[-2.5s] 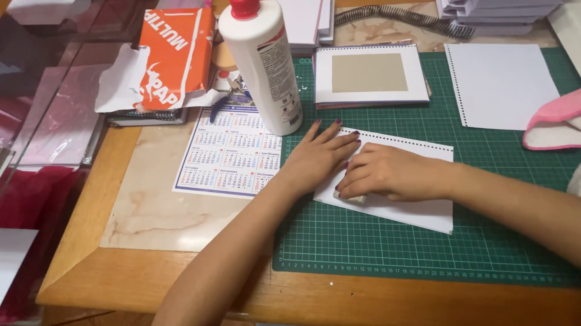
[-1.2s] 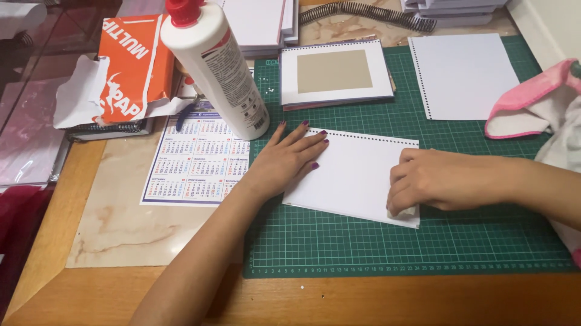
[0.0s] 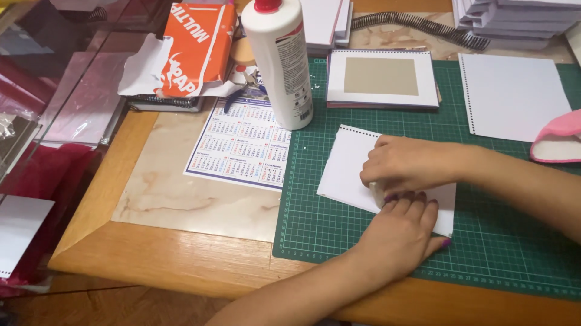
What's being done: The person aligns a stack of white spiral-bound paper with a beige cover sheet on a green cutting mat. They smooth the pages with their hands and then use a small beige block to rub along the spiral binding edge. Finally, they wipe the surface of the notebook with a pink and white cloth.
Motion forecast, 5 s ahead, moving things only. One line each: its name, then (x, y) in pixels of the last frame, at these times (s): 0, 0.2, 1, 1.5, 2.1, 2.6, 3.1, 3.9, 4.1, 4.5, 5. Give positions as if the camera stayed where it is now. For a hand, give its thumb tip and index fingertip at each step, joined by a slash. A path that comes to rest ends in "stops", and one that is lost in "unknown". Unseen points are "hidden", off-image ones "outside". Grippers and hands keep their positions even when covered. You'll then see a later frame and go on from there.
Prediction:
small beige block: (377, 190) (361, 187) (329, 176) (333, 160) (339, 150) (324, 143) (342, 151) (430, 117) (424, 126) (386, 133) (391, 129)
white hole-punched notebook cover: (386, 179) (388, 178) (389, 182) (387, 181) (388, 180) (388, 183) (387, 182) (393, 181) (404, 183) stops
left hand: (446, 242)/(430, 202) (448, 243)/(429, 205) (450, 243)/(430, 200) (450, 244)/(432, 195) (451, 243)/(429, 197) (451, 245)/(429, 203) (446, 237)/(426, 208) (386, 206)/(383, 176) (399, 217)/(389, 175) (403, 221)/(388, 180) (400, 218)/(388, 182)
right hand: (386, 195)/(381, 190) (356, 185)/(367, 184) (318, 170)/(331, 176) (313, 167)/(327, 177) (312, 174)/(324, 181) (310, 183)/(319, 189) (332, 162)/(349, 148) (420, 112)/(423, 92) (420, 128)/(407, 103) (391, 136)/(378, 116) (388, 137)/(389, 111)

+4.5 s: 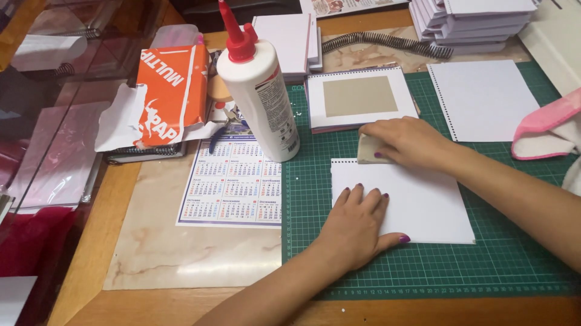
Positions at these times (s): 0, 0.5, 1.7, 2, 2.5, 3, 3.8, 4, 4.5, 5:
small beige block: (374, 149) (379, 145) (346, 138) (356, 142) (371, 153) (420, 133) (397, 142) (401, 130) (411, 118) (440, 117)
left hand: (407, 238)/(385, 196) (404, 236)/(385, 198) (405, 236)/(384, 197) (405, 238)/(384, 198) (404, 238)/(383, 198) (403, 235)/(385, 198) (397, 234)/(384, 200) stops
right hand: (379, 151)/(364, 133) (377, 153)/(373, 127) (343, 146)/(342, 122) (349, 147)/(355, 124) (362, 157)/(368, 133) (415, 135)/(418, 113) (386, 150)/(403, 134) (391, 132)/(408, 119) (404, 114)/(419, 102) (442, 106)/(421, 98)

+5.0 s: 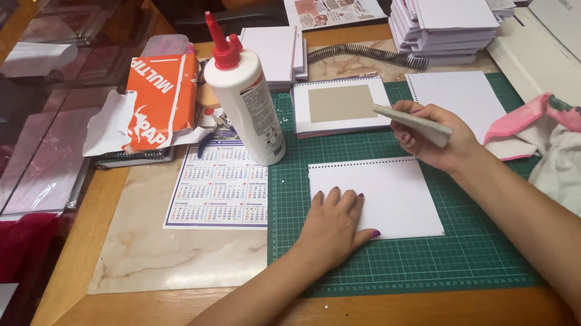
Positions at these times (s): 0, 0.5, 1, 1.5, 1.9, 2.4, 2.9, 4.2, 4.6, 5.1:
small beige block: (414, 124) (429, 115) (411, 158) (404, 169) (405, 184) (415, 178) (399, 195) (388, 176) (366, 155) (383, 134)
white hole-punched notebook cover: (374, 198) (373, 198) (372, 201) (372, 198) (372, 197) (369, 197) (360, 188) stops
left hand: (375, 231)/(359, 200) (360, 210)/(356, 190) (368, 201)/(370, 168) (387, 206)/(378, 159) (388, 204)/(377, 158) (385, 201)/(374, 157) (375, 191)/(367, 156) (347, 172)/(350, 147) (298, 191)/(289, 205) (303, 173)/(303, 175)
right hand: (415, 114)/(396, 107) (419, 137)/(430, 128) (437, 163)/(431, 156) (428, 167)/(412, 164) (423, 185)/(410, 181) (434, 185)/(419, 175) (415, 193)/(395, 193) (406, 172)/(384, 175) (377, 162)/(361, 154) (380, 128)/(372, 112)

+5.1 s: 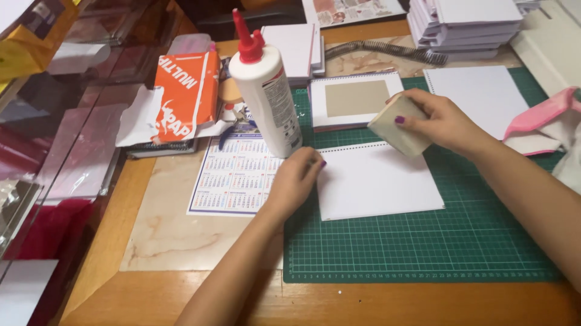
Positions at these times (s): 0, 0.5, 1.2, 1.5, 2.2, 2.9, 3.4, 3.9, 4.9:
small beige block: (401, 127) (458, 119) (435, 108) stops
pink and white cloth: (554, 131) (554, 131) (554, 131) (554, 131) outside outside outside (572, 191) (575, 213)
left hand: (321, 162)/(321, 165) (347, 155)/(351, 159) (340, 155)/(339, 160) (342, 157)/(332, 171) (453, 166)/(449, 147) (530, 118)/(527, 132) (431, 130)/(419, 143) (411, 181)/(407, 154) (408, 184)/(407, 151)
right hand: (398, 120)/(390, 104) (457, 103)/(442, 103) (452, 102)/(454, 86) (522, 113)/(521, 96) (523, 125)/(524, 121) (552, 123)/(533, 97) (517, 149)/(495, 135) (442, 157)/(429, 153) (469, 208)/(452, 205)

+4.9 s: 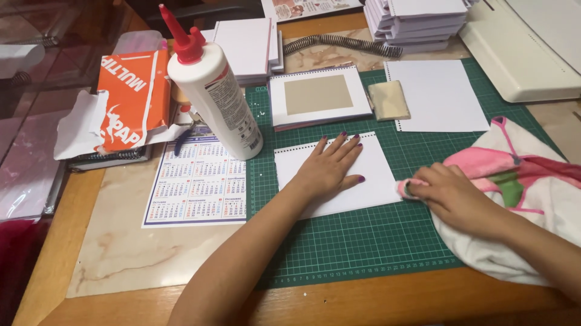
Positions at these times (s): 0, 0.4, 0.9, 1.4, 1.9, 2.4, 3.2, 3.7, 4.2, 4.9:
pink and white cloth: (504, 199) (510, 201) (507, 201) (503, 203) (494, 201) (520, 210) (444, 198) (470, 194) (492, 193) (494, 189)
left hand: (364, 178)/(362, 145) (363, 178)/(362, 145) (363, 178)/(362, 146) (363, 177)/(361, 146) (362, 180)/(362, 147) (364, 177)/(363, 144) (335, 172)/(344, 152) stops
right hand: (421, 197)/(407, 195) (434, 187)/(416, 187) (432, 197)/(429, 207) (432, 209)/(430, 215) (422, 202)/(398, 202) (465, 193)/(437, 193) (363, 212)/(346, 210) (406, 208)/(390, 210) (447, 210)/(419, 209) (433, 203)/(424, 205)

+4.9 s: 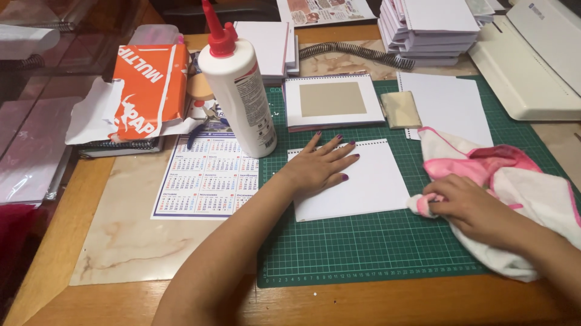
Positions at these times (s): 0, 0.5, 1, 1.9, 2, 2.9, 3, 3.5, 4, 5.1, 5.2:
pink and white cloth: (501, 201) (441, 219) (403, 206) (412, 206) (414, 206) (403, 202) (401, 200) (377, 195) (386, 192) (389, 185) (394, 186)
left hand: (348, 176)/(359, 155) (348, 176)/(356, 157) (344, 174)/(356, 156) (344, 174)/(355, 156) (345, 174)/(356, 156) (356, 233)/(358, 228) (359, 235)/(357, 235) (360, 228)/(366, 204) (361, 229)/(361, 203) (364, 235)/(365, 201) (354, 227)/(356, 196)
right hand: (441, 212)/(432, 214) (361, 220)/(355, 219) (317, 215)/(318, 218) (340, 218)/(348, 222) (343, 220)/(352, 224) (329, 209)/(328, 206) (325, 206)/(326, 204) (308, 186)/(314, 192) (315, 189)/(319, 193) (315, 161)/(320, 163) (328, 154)/(328, 156)

